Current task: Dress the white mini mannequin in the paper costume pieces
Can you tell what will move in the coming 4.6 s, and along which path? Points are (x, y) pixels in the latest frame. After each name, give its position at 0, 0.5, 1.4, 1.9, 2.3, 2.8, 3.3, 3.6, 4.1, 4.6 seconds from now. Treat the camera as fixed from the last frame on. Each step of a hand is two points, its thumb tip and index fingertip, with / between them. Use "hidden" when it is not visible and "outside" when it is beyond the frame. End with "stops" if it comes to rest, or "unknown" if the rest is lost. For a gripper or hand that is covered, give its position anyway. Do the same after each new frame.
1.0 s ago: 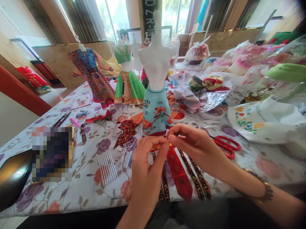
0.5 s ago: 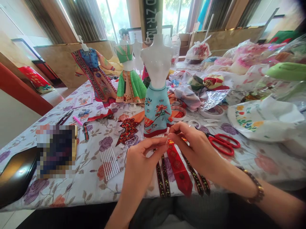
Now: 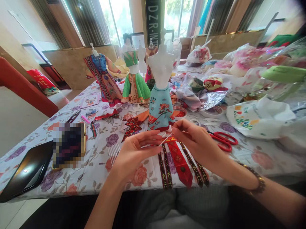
thin rhinestone strip: (167, 136) (174, 134) (179, 135) (174, 136) (173, 136) (172, 136) stops
left hand: (164, 149)/(161, 133) (169, 142)/(169, 137) (177, 146)/(173, 143) (166, 144)/(166, 141) (164, 142)/(166, 139) (164, 140)/(163, 137) (163, 141)/(163, 139) (163, 141)/(163, 139) (163, 141)/(162, 141) (161, 139)/(162, 140)
right hand: (171, 129)/(174, 135) (181, 128)/(184, 136) (184, 124)/(186, 132) (181, 128)/(182, 136) (180, 129)/(181, 135) (181, 133)/(184, 137) (181, 134)/(185, 139) (181, 134)/(181, 137) stops

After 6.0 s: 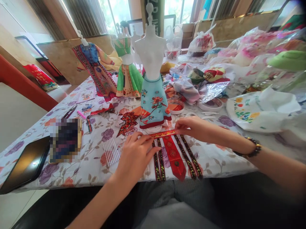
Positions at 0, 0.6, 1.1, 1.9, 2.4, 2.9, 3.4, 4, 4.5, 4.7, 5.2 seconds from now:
left hand: (159, 147)/(156, 142) (158, 141)/(158, 137) (157, 142)/(156, 136) (151, 134)/(155, 138) (151, 135)/(155, 139) (150, 136)/(154, 139) (151, 135)/(155, 140) (152, 135)/(156, 140) (152, 135)/(155, 139) (154, 134)/(155, 138) (154, 136)/(165, 132)
right hand: (175, 131)/(178, 134) (175, 127)/(183, 133) (174, 127)/(183, 130) (174, 130)/(182, 133) (175, 130)/(181, 134) (177, 131)/(181, 134) (177, 131)/(180, 134) (177, 131)/(180, 134) (177, 131)/(180, 134) (178, 131)/(181, 133) (176, 130)/(178, 133)

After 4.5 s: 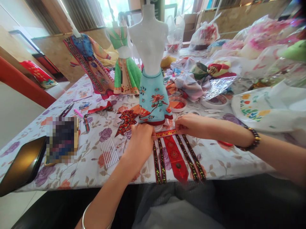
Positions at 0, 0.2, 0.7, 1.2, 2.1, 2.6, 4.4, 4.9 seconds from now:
left hand: (152, 135)/(155, 140) (154, 134)/(155, 137) (154, 136)/(166, 132) (153, 135)/(175, 134) (157, 135)/(177, 136) unknown
right hand: (179, 130)/(182, 133) (180, 130)/(183, 133) (177, 129)/(179, 133) (175, 128)/(176, 131) (179, 129)/(180, 131) stops

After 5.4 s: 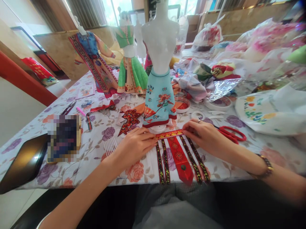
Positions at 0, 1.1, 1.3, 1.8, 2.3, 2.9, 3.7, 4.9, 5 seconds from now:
left hand: (156, 144)/(159, 142) (156, 146)/(158, 140) (155, 146)/(158, 140) (154, 146)/(160, 140) (155, 146)/(160, 140) (156, 147)/(160, 142) (157, 151)/(162, 142) (148, 144)/(149, 137) (133, 130)/(135, 127)
right hand: (184, 131)/(184, 133) (169, 145)/(159, 140) (170, 145)/(159, 139) (170, 144)/(159, 136) (178, 144)/(167, 136) (192, 141)/(182, 136) (193, 143)/(181, 136) (170, 159)/(163, 141) (170, 157)/(162, 140)

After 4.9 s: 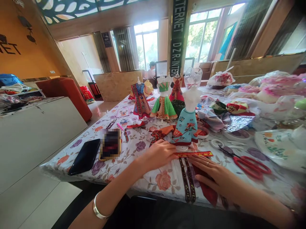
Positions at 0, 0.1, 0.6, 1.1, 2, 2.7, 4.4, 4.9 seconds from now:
dark red patterned spiky collar piece: (157, 135) (157, 135) (157, 138) (157, 139) (153, 138) (157, 139) (151, 145) (152, 145)
left hand: (177, 155)/(177, 151) (166, 142)/(167, 141) (150, 140)/(154, 138) (150, 132)/(149, 134) (146, 130)/(145, 132) (153, 129)/(155, 126) unknown
right hand: (195, 175)/(187, 158) (195, 172)/(187, 157) (187, 173)/(179, 157) (188, 172)/(179, 155) (187, 173)/(177, 157) (172, 155)/(164, 149) (130, 127)/(130, 129) (140, 131)/(139, 133)

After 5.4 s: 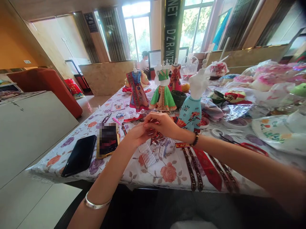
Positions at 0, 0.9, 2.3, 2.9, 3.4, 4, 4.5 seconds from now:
red and gold belt with hanging ribbons: (203, 161) (203, 161) (203, 161) (208, 160) (209, 155) (215, 162) (236, 168)
dark red patterned spiky collar piece: (156, 137) (150, 130) hidden (153, 130) stops
right hand: (145, 124)/(146, 126) (154, 135)/(151, 137) (207, 140)/(209, 141) (213, 139)/(212, 143) (222, 133)/(219, 135) (234, 136)/(229, 140) unknown

